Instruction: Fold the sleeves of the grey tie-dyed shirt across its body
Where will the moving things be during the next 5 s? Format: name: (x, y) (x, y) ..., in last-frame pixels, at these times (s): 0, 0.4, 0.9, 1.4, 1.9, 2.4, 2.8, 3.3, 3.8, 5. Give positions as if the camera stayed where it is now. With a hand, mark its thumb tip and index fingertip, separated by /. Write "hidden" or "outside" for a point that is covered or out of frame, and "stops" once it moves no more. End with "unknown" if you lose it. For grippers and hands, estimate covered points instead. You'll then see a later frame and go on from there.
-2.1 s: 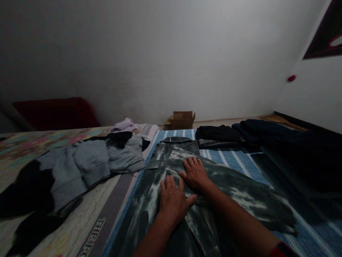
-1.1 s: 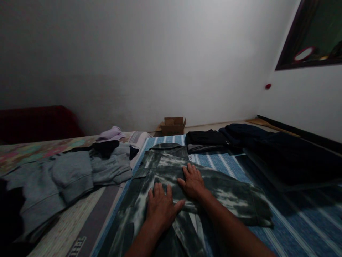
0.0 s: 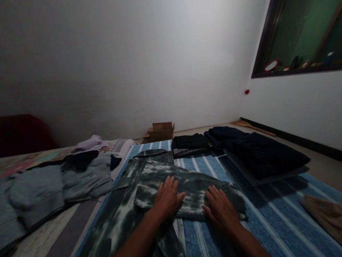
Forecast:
left hand: (182, 193)/(176, 183) (184, 196)/(177, 181) (193, 191)/(189, 180) (206, 193)/(201, 181) (213, 196)/(208, 184) (217, 200)/(210, 185) (217, 200)/(211, 185) (218, 200)/(213, 185) unknown
right hand: (205, 208)/(203, 193) (196, 214)/(198, 196) (199, 218)/(202, 198) (205, 226)/(205, 203) (215, 233)/(210, 212) (225, 178)/(225, 179) (230, 187)/(232, 187) (227, 178)/(232, 185) (228, 182)/(229, 185) (230, 184)/(231, 184)

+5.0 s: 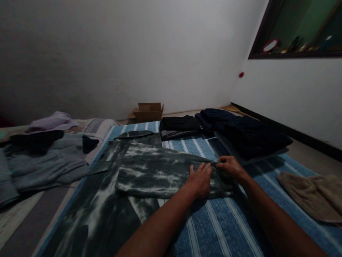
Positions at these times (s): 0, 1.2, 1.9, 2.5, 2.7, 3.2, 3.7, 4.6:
left hand: (208, 184)/(213, 169) (220, 186)/(215, 168) (220, 186)/(214, 167) (218, 185)/(214, 167) (217, 185)/(211, 166) (204, 181)/(194, 161) (204, 175)/(200, 164) (207, 169)/(201, 161)
right hand: (216, 166)/(217, 166) (217, 164)/(216, 166) (217, 163)/(216, 165) (207, 167)/(204, 168) (207, 169)/(205, 166) (205, 174)/(206, 165) stops

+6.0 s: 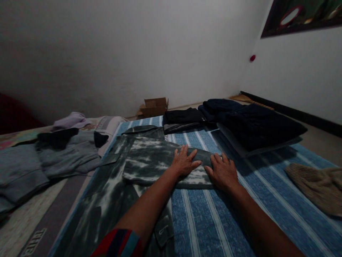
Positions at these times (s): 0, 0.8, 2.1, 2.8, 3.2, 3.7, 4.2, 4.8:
left hand: (201, 161)/(195, 150) (212, 163)/(210, 154) (181, 159)/(178, 151) (164, 156)/(151, 151) (161, 161)/(148, 155) (176, 156)/(172, 149) (209, 156)/(210, 151) (210, 155)/(207, 147)

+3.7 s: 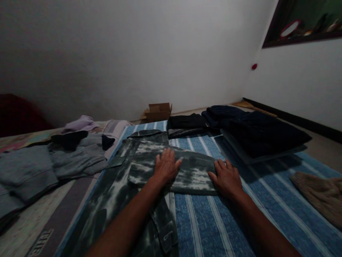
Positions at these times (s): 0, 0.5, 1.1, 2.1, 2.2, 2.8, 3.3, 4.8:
left hand: (181, 161)/(176, 154) (213, 162)/(214, 157) (214, 160)/(211, 153) unknown
right hand: (210, 172)/(215, 163) (211, 167)/(215, 158) (211, 166)/(218, 159) (217, 166)/(220, 158) (216, 166)/(220, 158) (211, 166)/(220, 159) (211, 167)/(219, 160) (214, 175)/(220, 171)

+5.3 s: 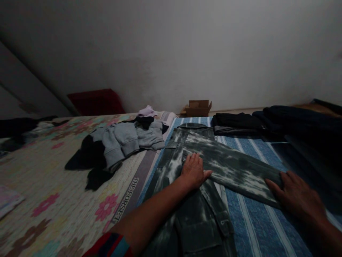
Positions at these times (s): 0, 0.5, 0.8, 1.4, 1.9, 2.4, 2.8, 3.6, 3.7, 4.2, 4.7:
left hand: (212, 171)/(203, 160) (209, 177)/(202, 164) (207, 177)/(199, 163) (206, 178)/(197, 163) (204, 178)/(197, 166) (204, 176)/(197, 166) (203, 176)/(197, 167) (202, 170)/(196, 164) (199, 165)/(193, 161) stops

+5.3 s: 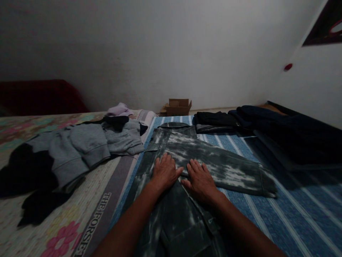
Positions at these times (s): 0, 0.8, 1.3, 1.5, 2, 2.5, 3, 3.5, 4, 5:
left hand: (181, 167)/(174, 163) (186, 171)/(182, 165) (188, 172)/(186, 166) stops
right hand: (182, 181)/(187, 165) (182, 179)/(188, 165) (184, 179)/(191, 165) (184, 180)/(191, 165) (187, 181)/(194, 166) (192, 183)/(197, 168) (199, 184)/(200, 170) (209, 191)/(210, 175) (194, 173)/(201, 160) (200, 179)/(207, 165)

